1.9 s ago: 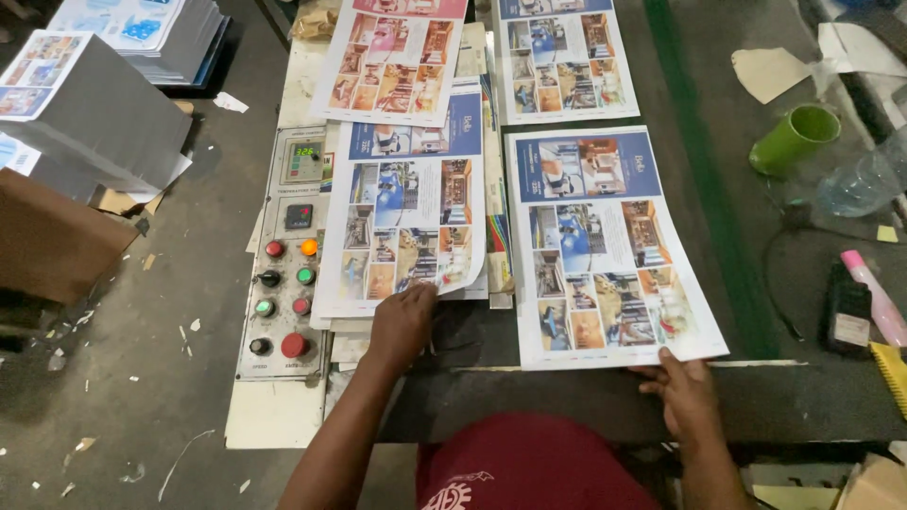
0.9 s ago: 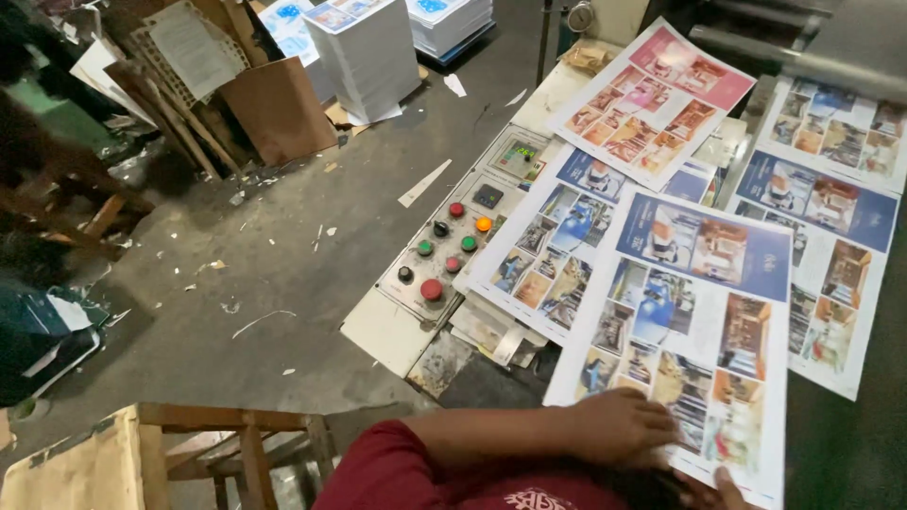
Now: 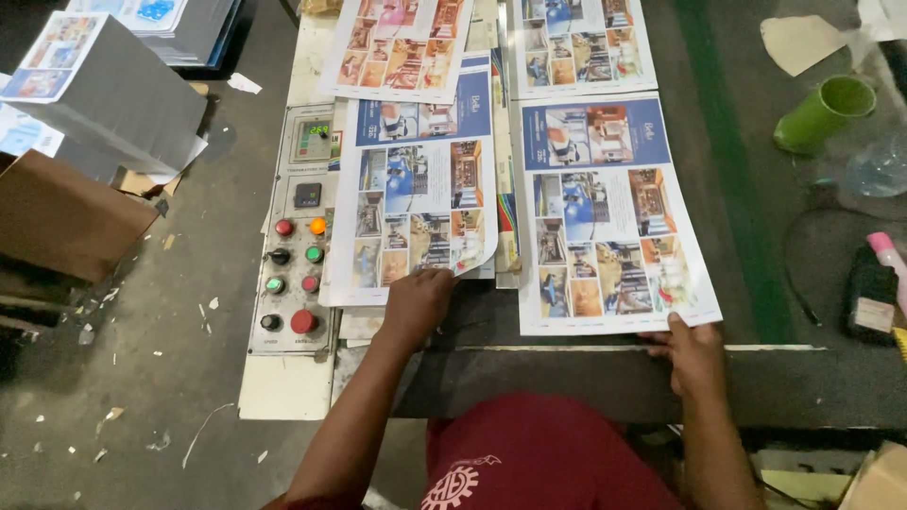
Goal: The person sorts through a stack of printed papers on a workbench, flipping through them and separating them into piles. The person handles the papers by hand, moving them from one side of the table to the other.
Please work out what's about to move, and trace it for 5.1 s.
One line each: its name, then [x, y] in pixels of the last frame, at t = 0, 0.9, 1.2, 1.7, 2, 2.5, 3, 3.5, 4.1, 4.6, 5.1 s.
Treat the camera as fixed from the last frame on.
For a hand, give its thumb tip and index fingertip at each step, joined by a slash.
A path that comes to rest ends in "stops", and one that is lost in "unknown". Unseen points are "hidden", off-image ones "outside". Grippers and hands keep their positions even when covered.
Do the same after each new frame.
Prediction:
blue-banded printed sheet: [607, 210] [566, 65] [566, 65] [566, 65] [566, 65] [566, 65] hidden hidden hidden hidden hidden
blue-banded printed sheet: [418, 191] [574, 234] [617, 246] [612, 229] [600, 190] outside stops
blue-banded printed sheet: hidden [409, 178] [409, 178] [418, 188] [423, 190] [498, 237] [611, 245] [625, 249] [600, 182] outside outside
blue-banded printed sheet: hidden hidden hidden hidden hidden [397, 185] [397, 185] [434, 193] [425, 214] [425, 214] [566, 223]
left hand: [452, 283]/[447, 284] [473, 287]/[457, 253] [444, 285]/[433, 252] [444, 286]/[444, 286] [444, 283]/[444, 271] [568, 355]/[566, 331] [463, 297]/[433, 254] [438, 269]/[438, 265] [461, 291]/[459, 280] [488, 310]/[481, 296] [507, 299]/[499, 275]
right hand: [672, 314]/[670, 302] [676, 344]/[671, 333] [712, 363]/[708, 351] [689, 352]/[684, 343] [681, 307]/[675, 300] [582, 344]/[570, 342] [695, 349]/[689, 338] [706, 369]/[700, 359] [656, 274]/[649, 267] [613, 279]/[606, 267] [655, 325]/[647, 317]

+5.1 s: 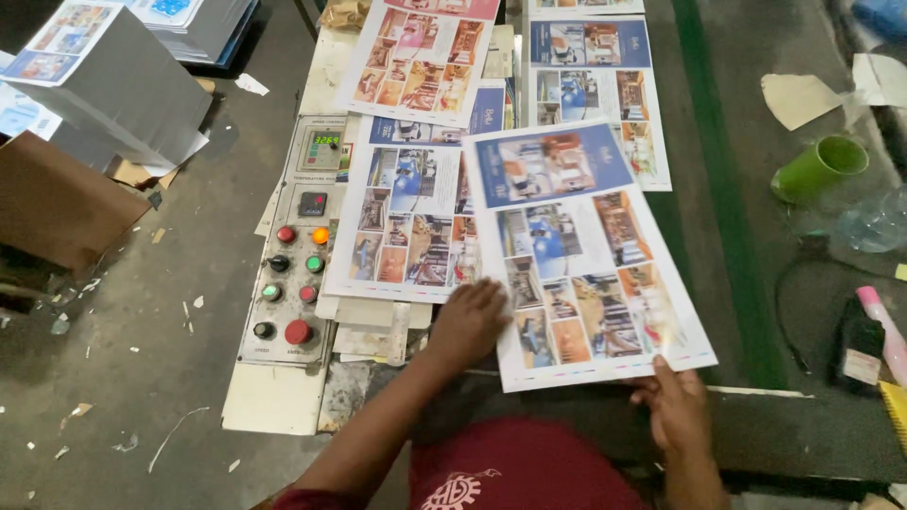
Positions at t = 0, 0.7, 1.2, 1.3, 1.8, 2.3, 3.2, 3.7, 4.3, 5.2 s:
blue-banded printed sheet: [581, 252] [611, 232] [598, 168] [598, 168] [598, 168] [598, 168] [598, 168] [598, 168] hidden hidden
blue-banded printed sheet: [411, 201] [420, 215] [374, 224] hidden [586, 267] [621, 261] [619, 129] stops
blue-banded printed sheet: hidden hidden hidden [358, 219] [358, 219] [432, 200] [445, 211] [573, 253] [625, 257] [602, 139]
blue-banded printed sheet: hidden hidden hidden hidden hidden hidden hidden [415, 198] [437, 200] [507, 258]
left hand: [511, 321]/[505, 296] [449, 297]/[442, 296] [455, 296]/[455, 285] [500, 322]/[501, 309] [487, 316]/[478, 287] [443, 290]/[443, 285] [471, 321]/[471, 308] [501, 311]/[496, 293] [433, 289]/[434, 286] [563, 382]/[557, 353]
right hand: [654, 360]/[647, 350] [667, 334]/[663, 325] [631, 323]/[624, 311] [589, 337]/[581, 323] [665, 364]/[659, 360] [679, 386]/[675, 375] [621, 308]/[619, 295] [656, 357]/[649, 352] [678, 375]/[675, 363] [584, 356]/[570, 361]

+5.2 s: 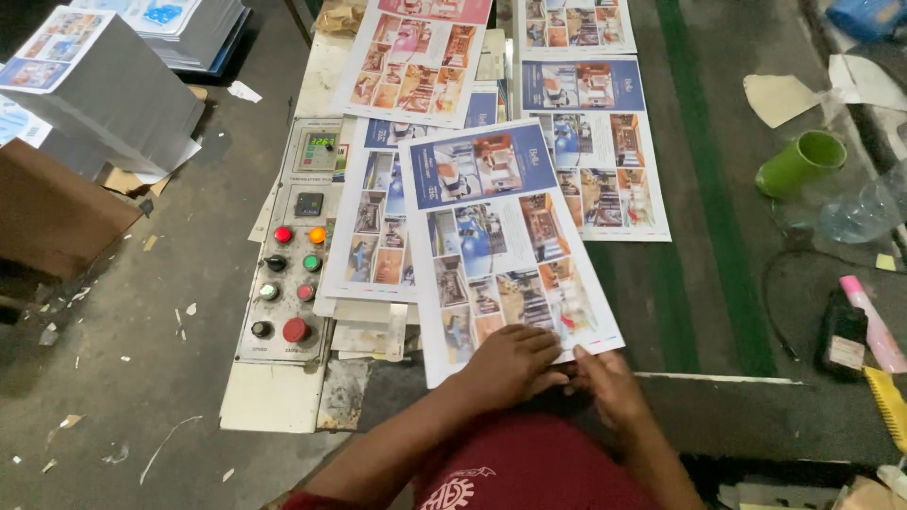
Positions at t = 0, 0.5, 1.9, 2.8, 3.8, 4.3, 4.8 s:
blue-banded printed sheet: [503, 252] [616, 269] [593, 147] [599, 40] [599, 40] hidden hidden
blue-banded printed sheet: [383, 210] [383, 210] [421, 190] [621, 261] [751, 137] stops
blue-banded printed sheet: hidden hidden hidden [418, 203] [480, 199] [596, 260] [638, 256]
blue-banded printed sheet: hidden hidden hidden hidden hidden [435, 211] [442, 191]
left hand: [559, 374]/[553, 345] [450, 307]/[440, 275] [422, 299]/[424, 281] [453, 322]/[439, 281] [467, 285]/[472, 271] [478, 309]/[478, 290] [433, 284]/[438, 269]
right hand: [579, 350]/[566, 355] [692, 381]/[689, 368] [638, 236]/[630, 234] [687, 371]/[691, 354] [576, 322]/[567, 308] [642, 363]/[633, 358] [688, 384]/[685, 372]

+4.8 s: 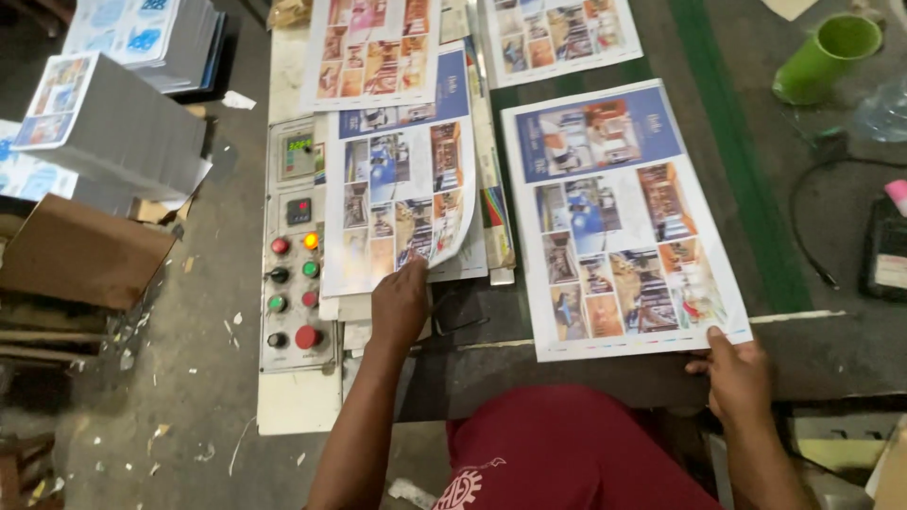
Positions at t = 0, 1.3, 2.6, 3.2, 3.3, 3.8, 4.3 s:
blue-banded printed sheet: [616, 215] outside outside outside outside hidden hidden
blue-banded printed sheet: [401, 184] [533, 226] [544, 135] outside stops
blue-banded printed sheet: hidden [380, 200] [391, 191] [365, 184] [374, 175] [541, 180] [582, 157]
blue-banded printed sheet: hidden hidden hidden hidden hidden [372, 199] [391, 190]
left hand: [421, 277]/[423, 260] [510, 302]/[501, 274] [420, 278]/[420, 264] [410, 270]/[409, 255] [439, 268]/[437, 255] [492, 277]/[486, 261] [434, 289]/[434, 273]
right hand: [709, 331]/[705, 318] [652, 301]/[644, 291] [647, 216]/[643, 208] [609, 154]/[615, 144] [575, 202]/[571, 193] [647, 268]/[642, 257] [676, 255]/[675, 244]

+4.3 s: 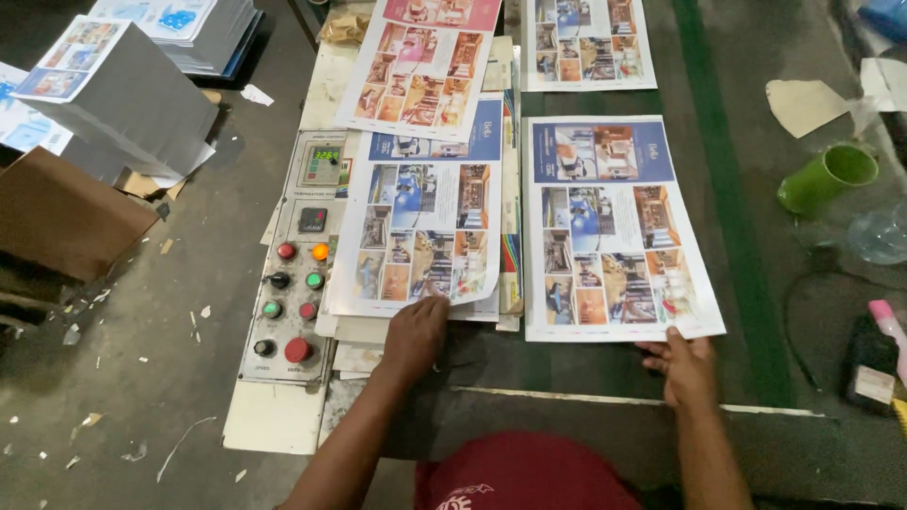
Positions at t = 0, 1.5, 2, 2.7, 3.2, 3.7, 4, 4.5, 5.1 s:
blue-banded printed sheet: [612, 224] [584, 46] [584, 46] hidden hidden hidden hidden hidden hidden
blue-banded printed sheet: [422, 217] [620, 258] [606, 179] [576, 112] [576, 112] [576, 112] [576, 112] [576, 112] hidden
blue-banded printed sheet: hidden [425, 210] [424, 217] [538, 256] [613, 270] [605, 198] [598, 161] [594, 100] [592, 41]
blue-banded printed sheet: hidden hidden hidden [398, 224] [398, 224] [398, 224] [409, 190] [425, 152] [537, 168]
left hand: [442, 319]/[444, 304] [451, 313]/[447, 286] [440, 320]/[446, 301] [530, 352]/[531, 326] [455, 310]/[450, 286] [461, 318]/[453, 311] [448, 308]/[450, 299] [443, 307]/[447, 298] [559, 344]/[564, 319]
right hand: [674, 328]/[673, 318] [691, 375]/[690, 363] [652, 273]/[648, 266] [629, 350]/[623, 341] [692, 385]/[689, 371] [665, 299]/[663, 289] [656, 254]/[653, 246] [645, 189]/[636, 193] [607, 326]/[597, 316]

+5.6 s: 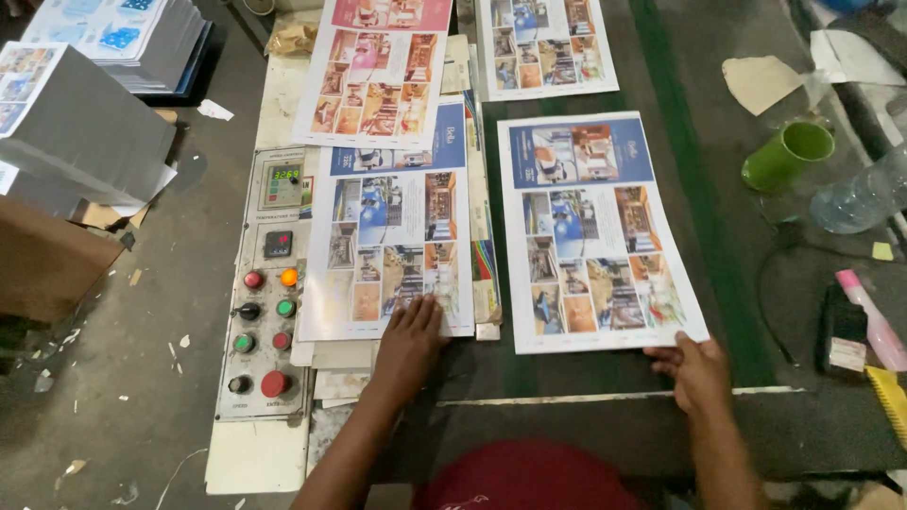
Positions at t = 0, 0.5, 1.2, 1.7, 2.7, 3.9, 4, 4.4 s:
blue-banded printed sheet: [592, 229] [573, 110] outside outside outside hidden hidden hidden
blue-banded printed sheet: [394, 231] [394, 231] [397, 171] [494, 146] outside stops
blue-banded printed sheet: hidden hidden hidden [368, 224] [383, 216] [578, 180] [572, 159] [561, 114]
left hand: [446, 341]/[435, 305] [444, 338]/[440, 310] [417, 296]/[416, 297] [548, 309]/[547, 287] [413, 302]/[412, 290] [424, 322]/[427, 307] [433, 328]/[430, 313] [401, 304]/[404, 291]
right hand: [680, 334]/[675, 327] [654, 207]/[649, 200] [620, 180]/[626, 171] [565, 286]/[553, 278] [614, 192]/[614, 187] [651, 273]/[646, 265] [643, 244]/[640, 234] [613, 254]/[609, 245]

